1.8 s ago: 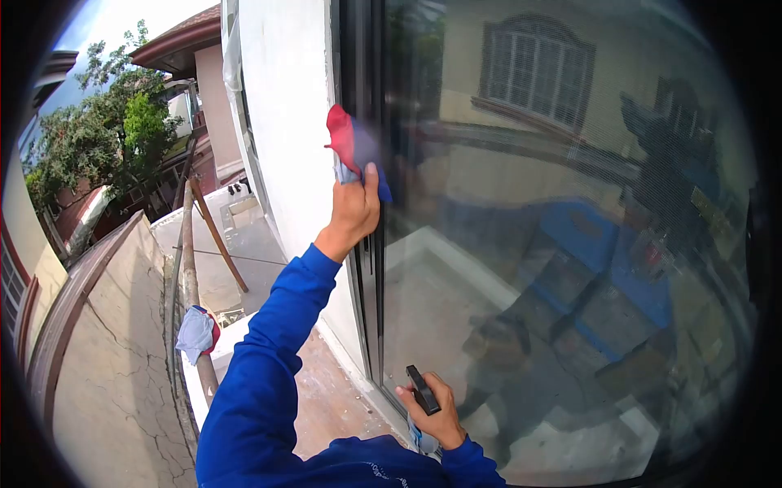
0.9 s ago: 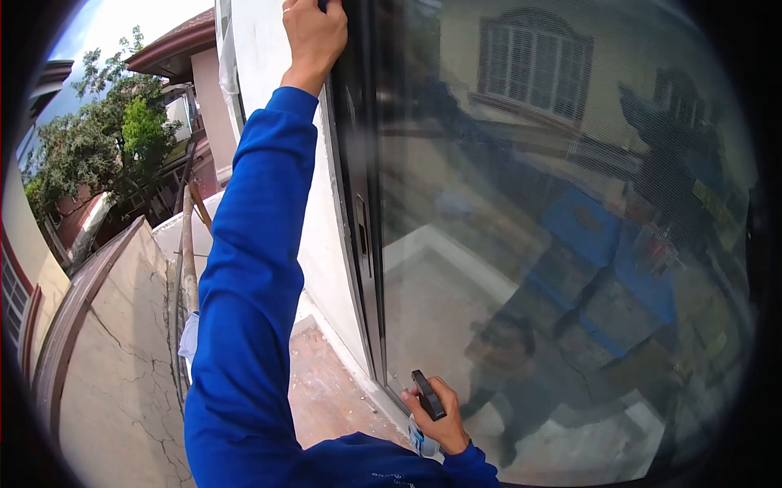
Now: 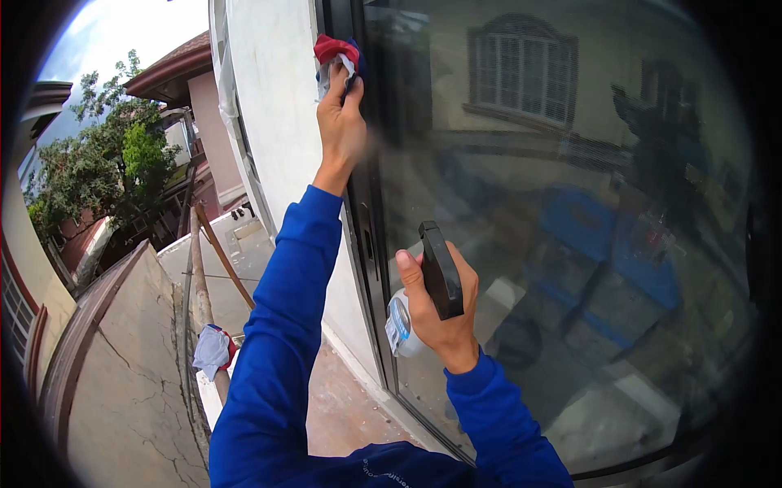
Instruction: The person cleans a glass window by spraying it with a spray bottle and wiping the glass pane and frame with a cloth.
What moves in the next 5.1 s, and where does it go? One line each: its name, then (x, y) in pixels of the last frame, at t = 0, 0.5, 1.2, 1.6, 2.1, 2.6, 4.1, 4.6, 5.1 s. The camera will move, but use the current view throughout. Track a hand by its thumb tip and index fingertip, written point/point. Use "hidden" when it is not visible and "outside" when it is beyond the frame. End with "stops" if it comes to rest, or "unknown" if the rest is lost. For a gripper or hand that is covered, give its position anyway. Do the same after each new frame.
red, blue and grey cloth: (337, 62) (364, 162) (364, 109) (364, 72) hidden outside hidden hidden hidden
spray bottle with black trigger head: (422, 301) (472, 412) (494, 426) (509, 454) (540, 479) outside outside outside outside
left hand: (355, 83)/(355, 67) (384, 186)/(374, 151) outside (388, 105)/(375, 131) unknown
right hand: (398, 256)/(421, 279) (450, 405)/(462, 400) (479, 440)/(483, 426) (495, 465)/(500, 453) outside/(536, 487) outside outside outside unknown

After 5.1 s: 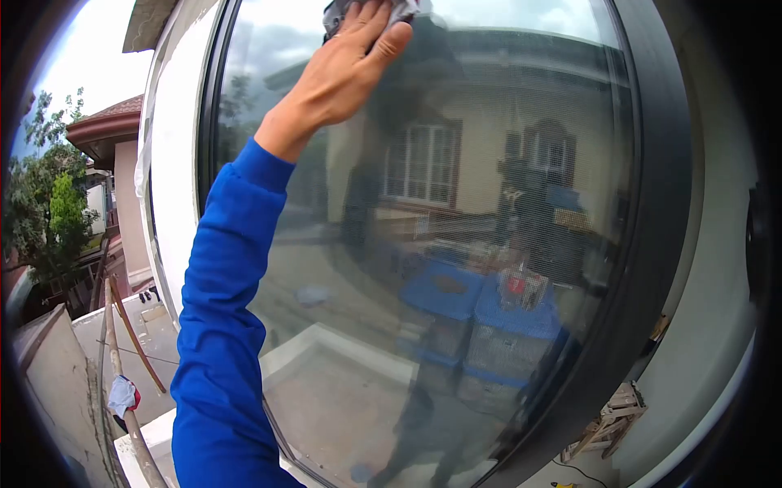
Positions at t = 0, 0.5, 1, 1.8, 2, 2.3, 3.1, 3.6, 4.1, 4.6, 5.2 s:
red, blue and grey cloth: hidden hidden (222, 275) (261, 387) (246, 357) (220, 299) (232, 331) (234, 335) (231, 331) (231, 321) (225, 375)
spray bottle with black trigger head: outside outside outside (264, 407) (259, 406) (267, 415) (274, 434) (272, 432) (271, 431) (273, 435) (259, 424)

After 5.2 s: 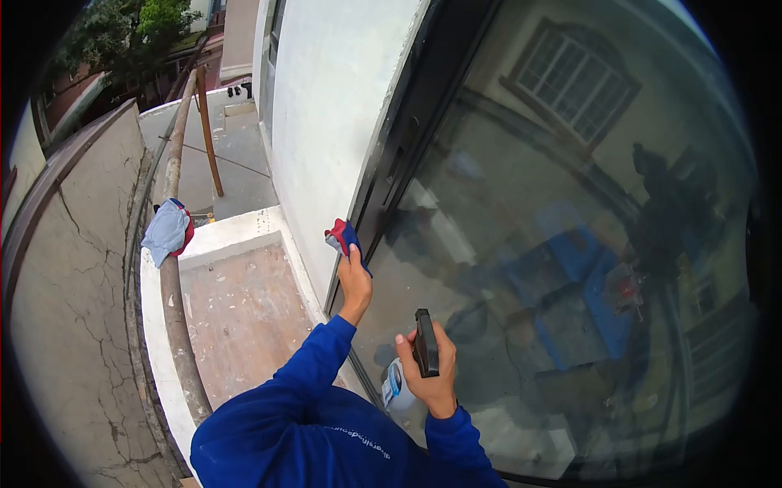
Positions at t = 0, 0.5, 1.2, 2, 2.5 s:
red, blue and grey cloth: (345, 240) (354, 254) (390, 155) (375, 194) (380, 181)
spray bottle with black trigger head: (408, 370) (390, 322) (384, 332) (377, 323) (386, 338)
left hand: (356, 245)/(367, 254) (365, 251)/(367, 262) (398, 181)/(396, 160) (378, 202)/(377, 189) (385, 197)/(383, 184)
right hand: (402, 338)/(415, 341) (386, 279)/(399, 286) (383, 298)/(395, 299) (379, 278)/(390, 286) (390, 300)/(400, 304)

